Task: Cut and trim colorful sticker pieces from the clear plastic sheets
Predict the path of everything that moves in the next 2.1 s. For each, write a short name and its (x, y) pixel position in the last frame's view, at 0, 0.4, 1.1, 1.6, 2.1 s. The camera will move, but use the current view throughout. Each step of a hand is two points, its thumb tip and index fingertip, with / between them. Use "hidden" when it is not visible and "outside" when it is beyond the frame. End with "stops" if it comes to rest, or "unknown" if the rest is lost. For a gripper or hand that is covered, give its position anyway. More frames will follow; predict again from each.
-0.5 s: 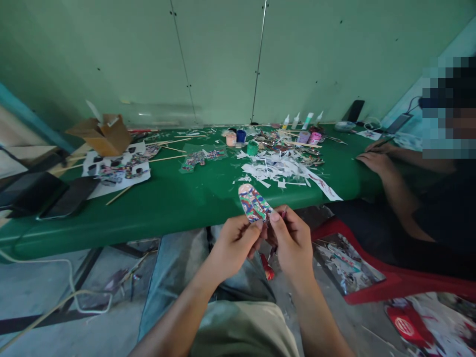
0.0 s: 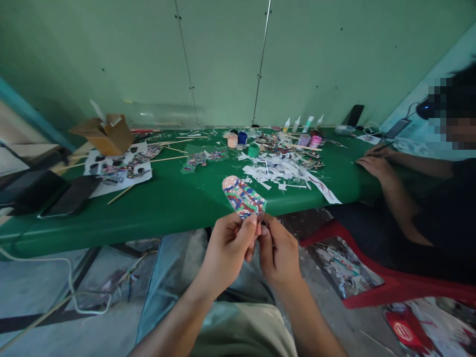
colorful patterned sticker piece: (245, 199) (249, 203) (253, 213) (256, 209) (262, 229)
left hand: (258, 214)/(255, 236) (263, 220)/(257, 241) (256, 208)/(244, 231) (261, 208)/(254, 195) (266, 215)/(261, 233)
right hand: (261, 228)/(250, 214) (261, 228)/(253, 215) (264, 233)/(256, 233) (269, 216)/(273, 229) (275, 220)/(271, 232)

